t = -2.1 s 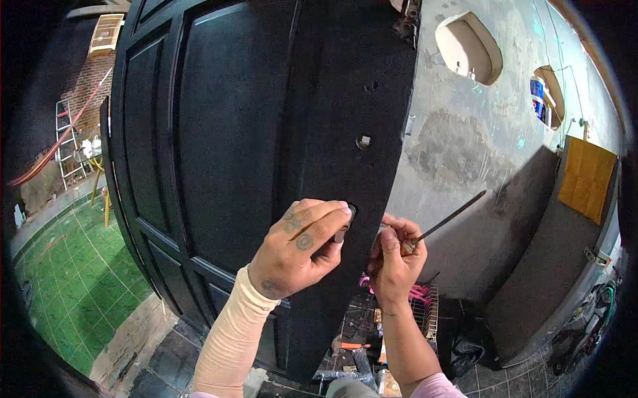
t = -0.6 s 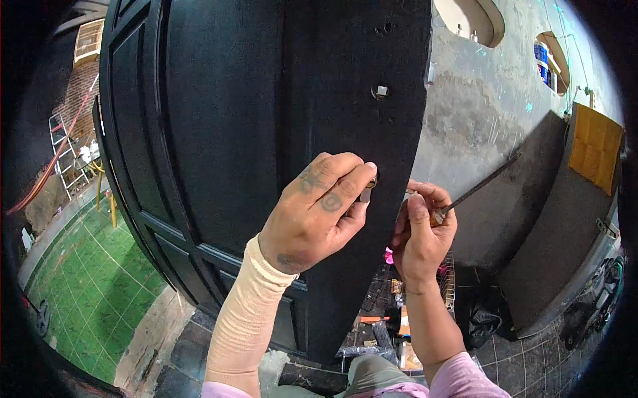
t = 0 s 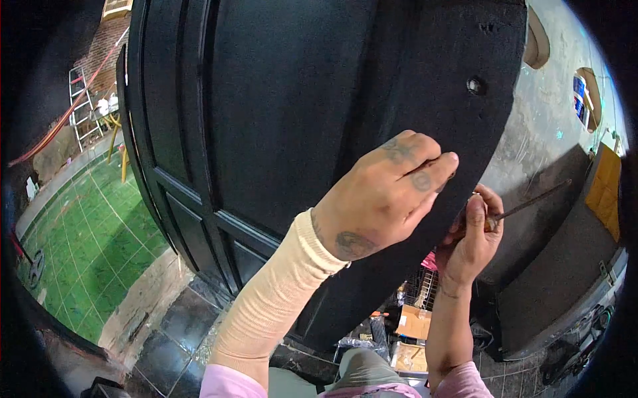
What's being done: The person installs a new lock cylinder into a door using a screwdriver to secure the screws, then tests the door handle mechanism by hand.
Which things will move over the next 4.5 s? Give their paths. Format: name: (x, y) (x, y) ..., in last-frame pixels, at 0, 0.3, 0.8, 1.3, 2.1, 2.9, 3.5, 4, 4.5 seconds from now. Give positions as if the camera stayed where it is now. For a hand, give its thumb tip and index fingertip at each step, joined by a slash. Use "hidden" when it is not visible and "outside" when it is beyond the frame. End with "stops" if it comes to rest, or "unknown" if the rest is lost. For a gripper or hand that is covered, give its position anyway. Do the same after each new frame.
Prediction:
left hand: (428, 190)/(461, 159) (430, 189)/(459, 159) (432, 191)/(450, 159) (432, 189)/(450, 157) (436, 183)/(451, 154) (435, 184)/(452, 152) (437, 181)/(453, 153) (434, 191)/(452, 152) (437, 184)/(449, 156)

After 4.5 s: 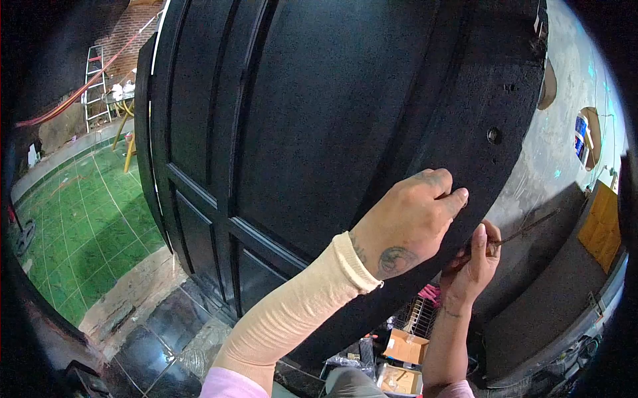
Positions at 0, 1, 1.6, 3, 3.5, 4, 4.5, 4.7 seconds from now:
amber-handled screwdriver: (512, 237) (512, 236) (517, 237) (508, 226) (507, 225) (497, 218) (489, 212) (492, 212)
black panelled door: (324, 159) (324, 159) (324, 159) (324, 159) (324, 159) (324, 159) (322, 132) (317, 131)
left hand: (452, 214)/(465, 192) (450, 222)/(467, 196) (448, 221)/(464, 195) (450, 222)/(461, 198) (451, 219)/(460, 203) (450, 225)/(471, 200) (445, 223)/(466, 205) (445, 223)/(467, 204)
right hand: (480, 226)/(478, 223) (480, 227)/(478, 224) (481, 227)/(478, 222) (484, 222)/(476, 229) (486, 219)/(480, 228) (484, 225)/(476, 221) (482, 224)/(463, 206) (485, 224)/(464, 202)

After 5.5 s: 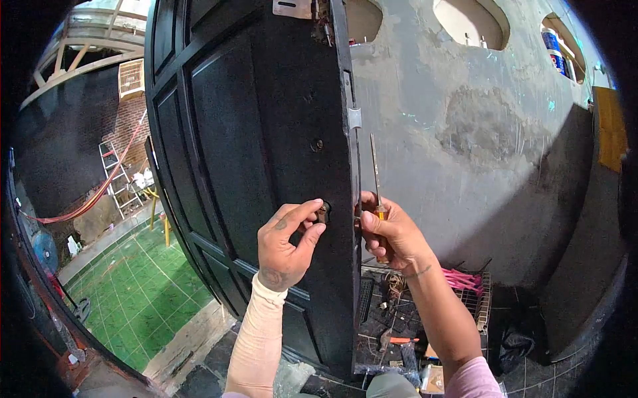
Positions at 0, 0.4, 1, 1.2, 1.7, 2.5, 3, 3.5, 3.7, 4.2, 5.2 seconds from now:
metal lock cylinder: (323, 212) (321, 213) (320, 212) (320, 213) (319, 213) (321, 211) (322, 213) (316, 215) (314, 215) (311, 216) (302, 218)
amber-handled screwdriver: (379, 197) (378, 198) (378, 195) (378, 196) (379, 197) (377, 203) (377, 206) (374, 203) (374, 203) (374, 203) (368, 219)
long silver screw: hidden hidden (356, 217) (356, 218) (356, 219) (355, 218) (355, 219) (351, 221) (350, 223) (348, 225) (340, 230)
black panelled door: (259, 181) (256, 181) (254, 182) (254, 181) (255, 184) (253, 184) (253, 185) (250, 184) (249, 186) (249, 181) (231, 187)
left hand: (322, 226)/(320, 201) (321, 225)/(319, 204) (315, 229)/(313, 204) (316, 230)/(312, 206) (317, 229)/(313, 207) (320, 225)/(317, 202) (321, 222)/(320, 203) (315, 229)/(313, 207) (314, 229)/(311, 208) (312, 229)/(309, 208) (305, 229)/(293, 208)
right hand: (363, 211)/(353, 201) (361, 210)/(352, 203) (362, 212)/(349, 204) (363, 213)/(349, 205) (363, 215)/(349, 206) (364, 213)/(349, 200) (364, 210)/(349, 196) (358, 214)/(349, 201) (359, 216)/(348, 201) (356, 218)/(345, 210) (352, 227)/(336, 213)

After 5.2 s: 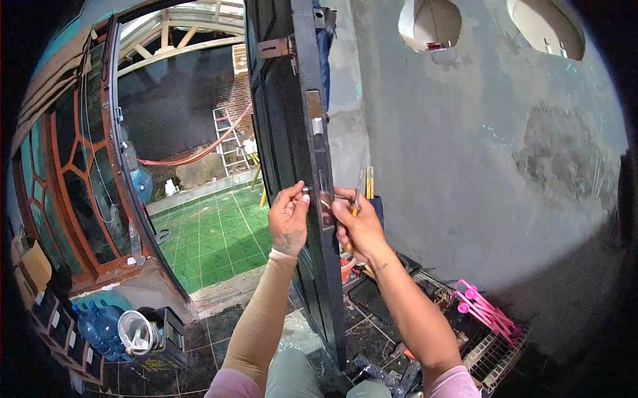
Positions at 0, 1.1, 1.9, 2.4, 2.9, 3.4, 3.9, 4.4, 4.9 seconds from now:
amber-handled screwdriver: (355, 204) (359, 199) (368, 197) (368, 192) (362, 195) (366, 197) (367, 198) (365, 205) (363, 195)
black panelled door: (294, 164) (295, 175) (290, 175) (292, 172) (289, 174) stops
right hand: (332, 204)/(334, 193) (330, 203)/(338, 204) (339, 210)/(344, 204) (340, 205)/(344, 208) (336, 208)/(340, 206) stops

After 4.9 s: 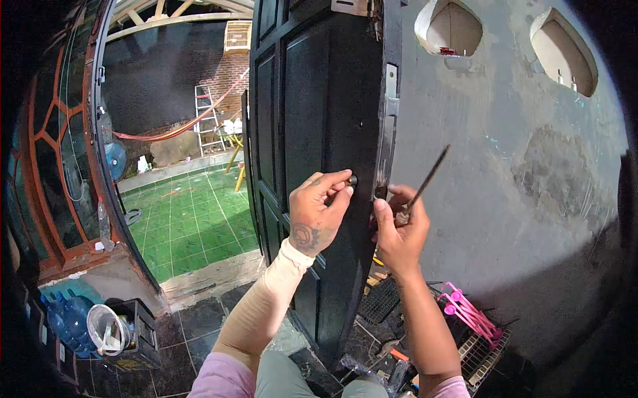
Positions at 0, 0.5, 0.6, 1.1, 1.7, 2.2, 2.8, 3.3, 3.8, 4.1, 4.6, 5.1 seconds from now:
metal lock cylinder: (351, 181) (349, 182) (346, 181) (345, 181) (347, 181) (344, 183) (345, 181) (337, 183) stops
amber-handled screwdriver: (417, 195) (416, 199) (414, 200) (413, 192) (414, 204) (406, 201) (408, 196) (405, 201) (396, 202) (396, 201) (406, 198) (407, 199)
left hand: (344, 190)/(346, 173) (345, 191)/(346, 173) (338, 191)/(339, 173) (339, 190)/(340, 173) (345, 190)/(346, 173) (340, 190)/(343, 177) (340, 189)/(342, 179) (327, 191)/(331, 176) (324, 190)/(328, 176) (327, 190)/(329, 175) (329, 194)/(332, 179) (319, 194)/(319, 179)
right hand: (380, 202)/(383, 203) (376, 204)/(380, 206) (377, 205)/(382, 206) (377, 200)/(381, 207) (375, 205)/(380, 203) (374, 207)/(379, 202) (377, 204)/(380, 202) (370, 208)/(376, 203) (367, 209)/(375, 210) (368, 208)/(375, 205) (370, 207)/(375, 204) (372, 205)/(376, 202)

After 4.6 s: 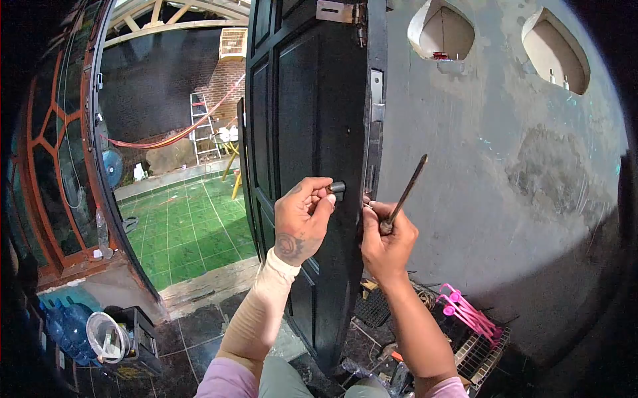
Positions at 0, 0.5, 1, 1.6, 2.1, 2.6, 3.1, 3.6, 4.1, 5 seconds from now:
amber-handled screwdriver: (402, 201) (403, 202) (414, 211) (417, 220) (413, 207) (457, 246) (393, 278) (397, 271) (397, 271) (407, 205)
long silver screw: (367, 205) (368, 205) (371, 205) (373, 206) (370, 205) (403, 225) (367, 277) (373, 268) (373, 269) (385, 214)
black panelled door: (313, 164) (311, 164) (306, 166) (299, 168) (297, 169) (315, 162) (354, 178) (355, 170) stops
left hand: (328, 199)/(331, 184) (318, 199)/(318, 184) (323, 201)/(323, 185) (333, 196)/(333, 181) (335, 195)/(335, 180) (339, 198)/(337, 180) (341, 195)/(339, 179) stops
right hand: (368, 210)/(373, 207) (370, 208)/(374, 205) (378, 209)/(378, 207) (380, 212)/(380, 208) (373, 208)/(374, 207) (417, 230)/(419, 229) (379, 276)/(374, 277) (388, 268)/(380, 268) (386, 269)/(378, 269) (397, 202)/(388, 205)

